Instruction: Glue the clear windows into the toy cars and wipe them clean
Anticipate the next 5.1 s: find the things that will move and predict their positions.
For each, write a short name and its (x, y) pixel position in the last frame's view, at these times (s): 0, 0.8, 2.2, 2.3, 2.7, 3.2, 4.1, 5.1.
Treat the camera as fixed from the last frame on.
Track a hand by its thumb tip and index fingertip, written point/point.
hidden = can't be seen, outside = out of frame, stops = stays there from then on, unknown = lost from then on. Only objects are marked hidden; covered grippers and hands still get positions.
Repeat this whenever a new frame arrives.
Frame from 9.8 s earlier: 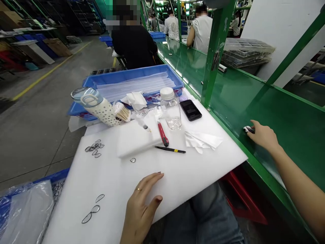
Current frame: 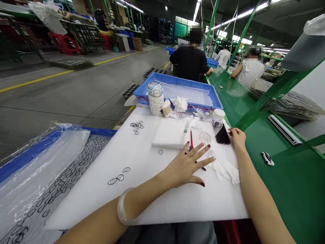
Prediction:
left hand: (204, 185)/(215, 157) (202, 182)/(212, 157) (202, 186)/(211, 159) (202, 185)/(211, 159) (198, 177)/(203, 166) (188, 161)/(193, 164) (184, 150)/(179, 148) (177, 146)/(175, 139)
right hand: (232, 129)/(229, 130) (231, 129)/(228, 130) (223, 126)/(221, 122) (224, 125)/(220, 124) (224, 132)/(225, 126) (228, 131)/(226, 126) (221, 129)/(217, 128) (225, 132)/(224, 122)

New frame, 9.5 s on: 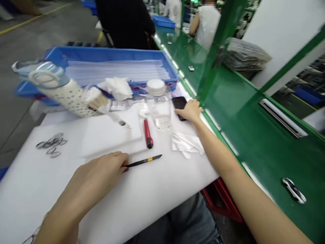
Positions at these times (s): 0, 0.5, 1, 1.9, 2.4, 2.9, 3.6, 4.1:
white and black toy car: (294, 190) (311, 209) (303, 191) outside outside (134, 234) (141, 226) (144, 223)
glue syringe: (116, 118) (116, 118) (116, 118) (126, 120) (170, 166) (162, 216) stops
right hand: (174, 112)/(187, 103) (301, 199)/(297, 187) (293, 180)/(303, 173) (119, 118)/(128, 126) (163, 164)/(166, 167) (191, 193)/(176, 216) (184, 190)/(173, 213) (187, 192)/(171, 217)

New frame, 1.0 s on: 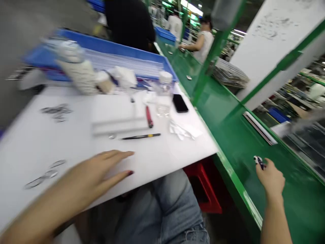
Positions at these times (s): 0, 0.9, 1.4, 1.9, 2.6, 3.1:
white and black toy car: (260, 162) (120, 172) (139, 171) (149, 156) (151, 157) (153, 157)
glue syringe: (132, 97) (136, 98) (171, 131) (173, 139) (170, 140) (170, 141)
left hand: (133, 169)/(133, 156) (157, 170)/(154, 150) (167, 171)/(160, 157) (164, 162)/(158, 154) (161, 160)/(158, 156) (161, 159)/(157, 155)
right hand: (256, 160)/(264, 156) (129, 95)/(133, 105) (164, 132)/(165, 135) (190, 122)/(176, 149) (186, 121)/(174, 149) (188, 121)/(173, 150)

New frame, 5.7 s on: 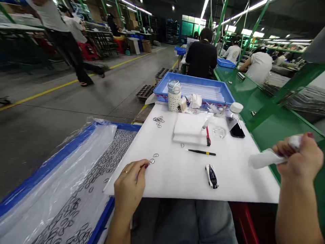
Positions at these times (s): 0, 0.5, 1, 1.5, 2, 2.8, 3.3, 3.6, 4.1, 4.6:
white wiping cloth: hidden (234, 109) (255, 137) (239, 108) (212, 163) (226, 177) (223, 180) stops
clear bottle with white cap: (227, 121) (228, 123) (258, 124) (230, 124) (229, 120) stops
black-rimmed clear window piece: (147, 165) (164, 174) (168, 167) (205, 172) (196, 172) (216, 176) (218, 177) (216, 175) hidden hidden
left hand: (144, 166)/(149, 162) (161, 172)/(167, 171) (167, 165)/(169, 167) (201, 169)/(201, 166) (194, 172)/(194, 168) (211, 180)/(212, 176) (214, 181)/(214, 175) (212, 180)/(212, 170) (210, 180)/(211, 170) (209, 181)/(211, 170)

